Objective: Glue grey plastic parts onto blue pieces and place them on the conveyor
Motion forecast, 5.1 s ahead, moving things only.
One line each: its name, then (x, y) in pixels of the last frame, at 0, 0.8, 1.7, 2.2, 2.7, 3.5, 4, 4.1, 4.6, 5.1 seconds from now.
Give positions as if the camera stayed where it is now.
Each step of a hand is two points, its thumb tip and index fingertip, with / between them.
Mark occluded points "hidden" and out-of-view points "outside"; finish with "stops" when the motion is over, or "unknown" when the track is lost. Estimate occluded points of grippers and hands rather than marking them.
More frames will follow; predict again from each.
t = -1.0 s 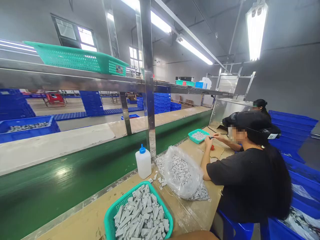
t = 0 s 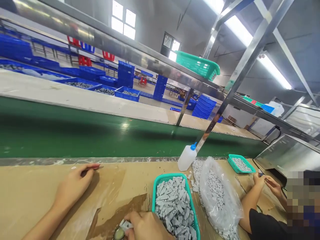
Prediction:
small grey plastic part: (126, 226) (129, 225) (122, 233) (124, 233) (126, 233) (127, 228) (124, 230) (124, 230) (118, 235) (116, 237)
left hand: (93, 168)/(100, 168) (90, 174)/(101, 168) (89, 175)/(101, 168) (94, 178)/(104, 173) (89, 177)/(102, 169) (82, 172)/(86, 167) (88, 176)/(98, 169) (88, 176)/(99, 170) (92, 177)/(103, 173) (93, 177)/(103, 173)
right hand: (130, 238)/(124, 223) (132, 230)/(129, 227) (125, 238)/(126, 233) unknown

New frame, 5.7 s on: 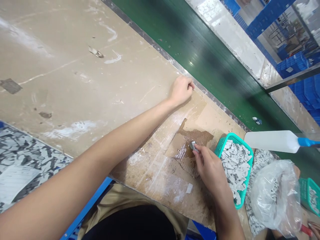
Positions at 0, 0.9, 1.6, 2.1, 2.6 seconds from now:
small grey plastic part: (194, 145) (197, 145) (198, 143) (206, 146) (216, 147)
dark blue piece with white tip: (258, 121) (258, 121) (254, 102) (215, 123) (212, 147)
left hand: (187, 88)/(193, 91) (249, 115)/(245, 109) (246, 100)/(249, 100) (208, 129)/(203, 118) (203, 148)/(206, 142)
right hand: (196, 152)/(193, 148) (199, 153)/(196, 150) (198, 155)/(197, 150) (210, 152)/(204, 147) (223, 156)/(215, 156)

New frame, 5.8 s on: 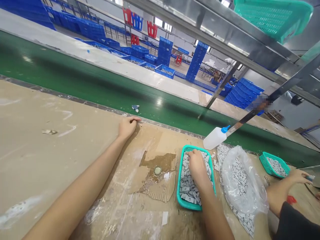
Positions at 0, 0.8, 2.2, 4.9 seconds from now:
right hand: (185, 154)/(184, 150) (278, 168)/(267, 158) (161, 172)/(165, 167) unknown

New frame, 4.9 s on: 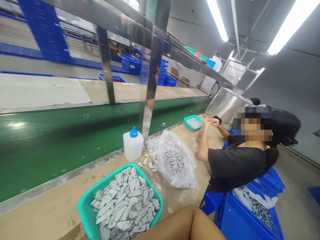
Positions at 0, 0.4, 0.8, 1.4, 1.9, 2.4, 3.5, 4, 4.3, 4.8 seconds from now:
dark blue piece with white tip: (163, 125) (163, 125) (163, 125) (163, 125) (163, 125) (163, 125) (163, 125) (101, 147) (73, 178) outside

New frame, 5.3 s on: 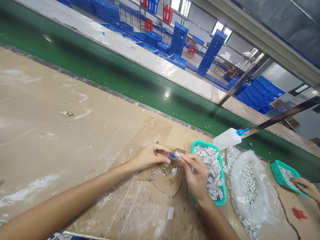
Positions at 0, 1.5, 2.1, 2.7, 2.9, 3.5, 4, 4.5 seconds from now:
small grey plastic part: (178, 155) (176, 158) (174, 148) (159, 137) (163, 138) hidden hidden hidden
dark blue piece with white tip: (171, 156) (174, 159) (169, 152) (160, 144) (164, 145) (167, 107) (164, 101) (164, 101)
left hand: (172, 163)/(173, 156) (176, 166)/(177, 159) (170, 152)/(172, 140) (156, 147)/(158, 137) (159, 145)/(162, 138) (159, 108)/(161, 106) (150, 109)/(154, 104) (150, 109)/(153, 104)
right hand: (184, 161)/(180, 155) (185, 163)/(175, 157) (187, 158)/(184, 147) (209, 154)/(202, 148) (208, 166)/(201, 161) (199, 161)/(195, 160) (198, 163)/(194, 161) (199, 160)/(195, 161)

